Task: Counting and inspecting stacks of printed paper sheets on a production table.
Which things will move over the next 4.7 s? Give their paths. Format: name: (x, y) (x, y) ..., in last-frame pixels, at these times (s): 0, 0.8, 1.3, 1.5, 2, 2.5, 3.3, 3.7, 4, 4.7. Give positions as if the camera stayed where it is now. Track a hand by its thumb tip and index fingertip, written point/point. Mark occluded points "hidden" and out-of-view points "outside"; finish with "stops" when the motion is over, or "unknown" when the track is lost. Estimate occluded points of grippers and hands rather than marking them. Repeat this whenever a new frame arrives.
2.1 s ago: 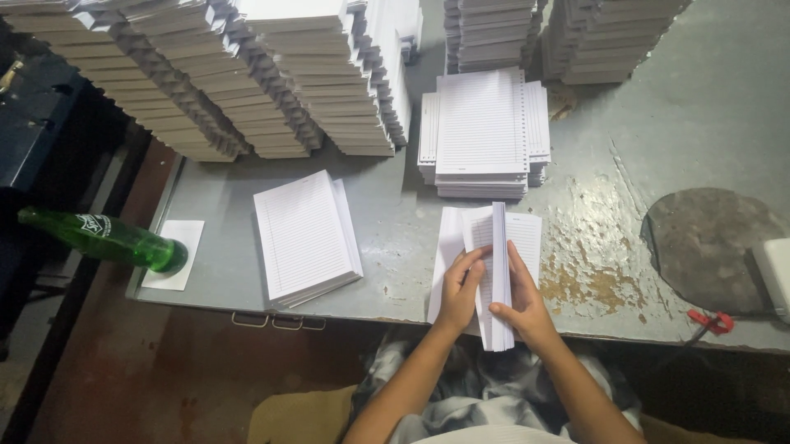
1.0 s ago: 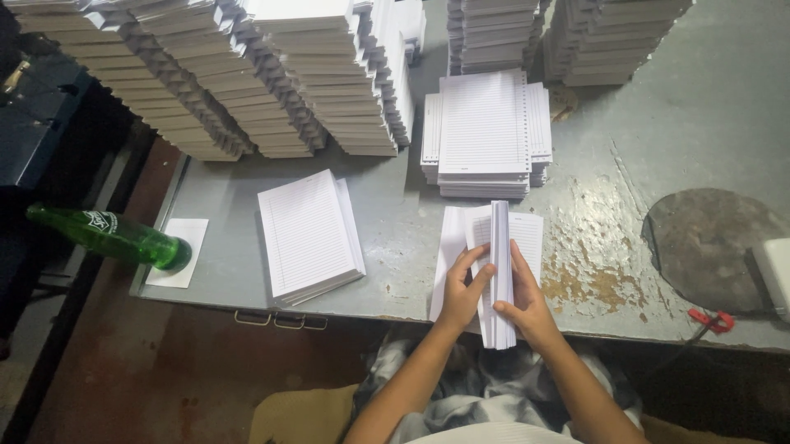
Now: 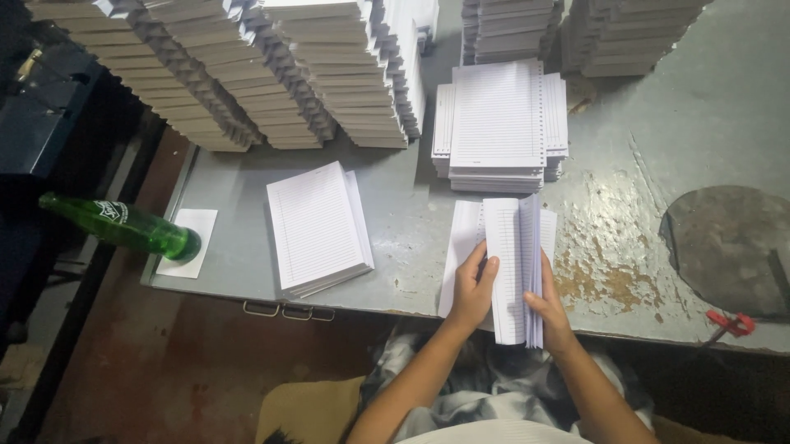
left hand: (499, 253)/(501, 232) (489, 254)/(503, 232) (502, 254)/(499, 234) (517, 265)/(507, 241) (520, 270)/(515, 246) (522, 270)/(516, 246) (512, 264)/(501, 233) (499, 260)/(511, 241) (519, 268)/(513, 247) (510, 258)/(513, 253)
right hand: (521, 290)/(536, 239) (521, 289)/(536, 243) (516, 288)/(536, 239) (503, 297)/(532, 239) stops

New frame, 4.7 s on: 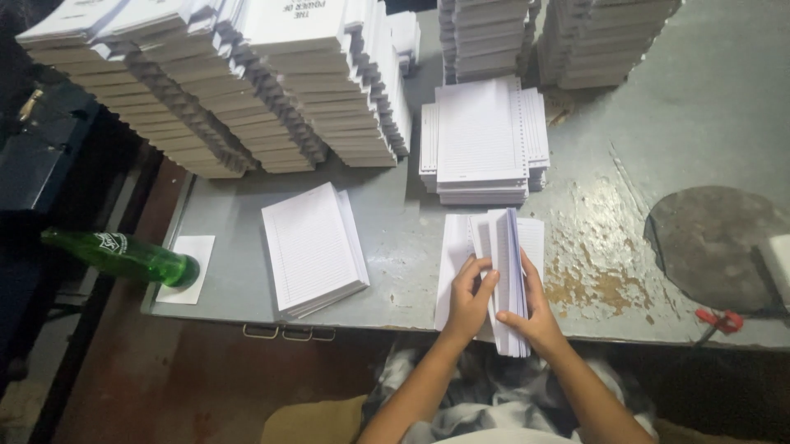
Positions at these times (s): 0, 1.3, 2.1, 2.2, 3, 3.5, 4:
left hand: (498, 269)/(501, 264) (480, 269)/(482, 244) (498, 276)/(507, 265) stops

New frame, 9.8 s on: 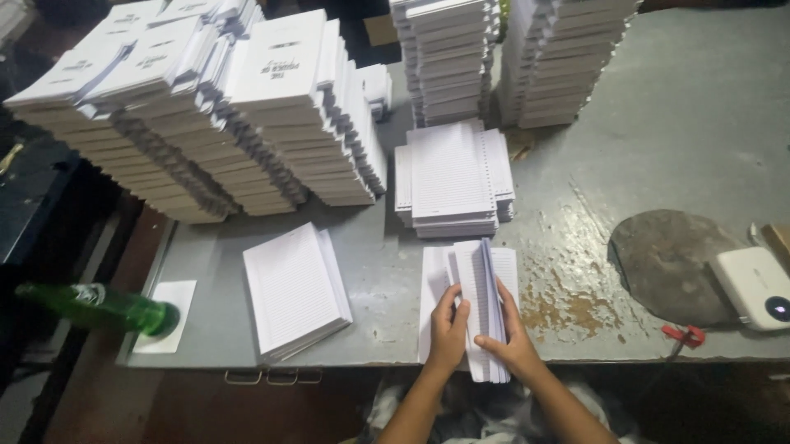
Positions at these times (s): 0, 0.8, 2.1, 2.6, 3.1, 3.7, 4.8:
left hand: (464, 300)/(466, 286) (464, 304)/(456, 274) (469, 307)/(481, 293) (486, 311)/(479, 285) stops

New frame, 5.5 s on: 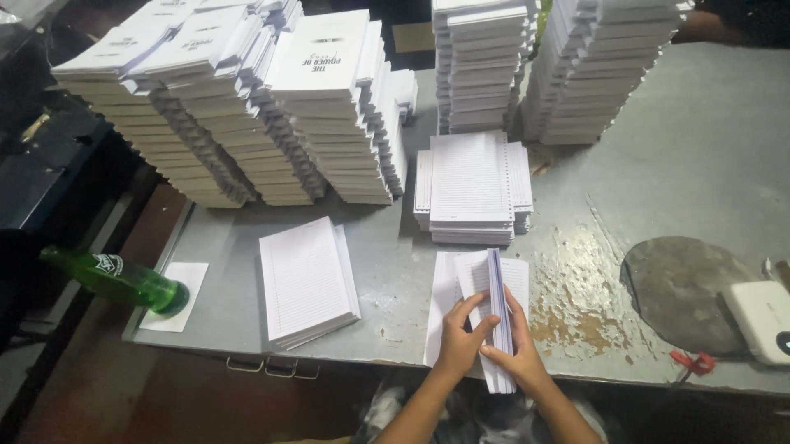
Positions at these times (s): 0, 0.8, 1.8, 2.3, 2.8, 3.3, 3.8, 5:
left hand: (497, 316)/(490, 291) (500, 315)/(491, 291) (495, 309)/(493, 294) (495, 310)/(496, 294) (494, 309)/(493, 294) (492, 309)/(491, 293) (492, 308)/(492, 294) (484, 308)/(461, 267)

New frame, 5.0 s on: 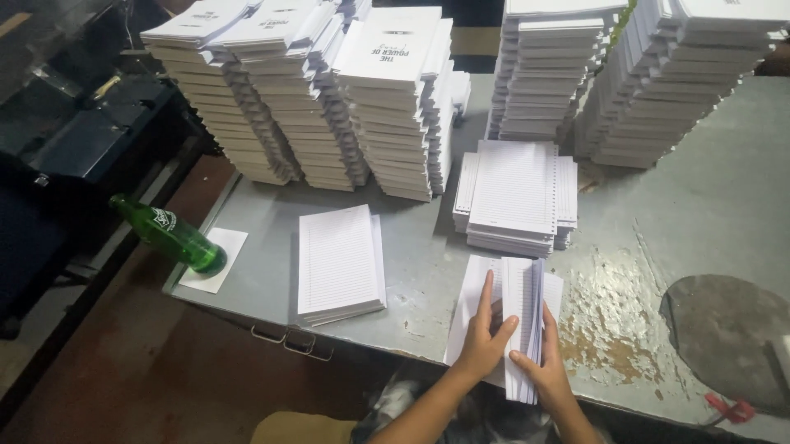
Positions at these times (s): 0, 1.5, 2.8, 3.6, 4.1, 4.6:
left hand: (515, 316)/(496, 272) (518, 319)/(524, 297) (516, 316)/(522, 295) (509, 313)/(517, 295) (503, 314)/(513, 294) (521, 320)/(521, 300)

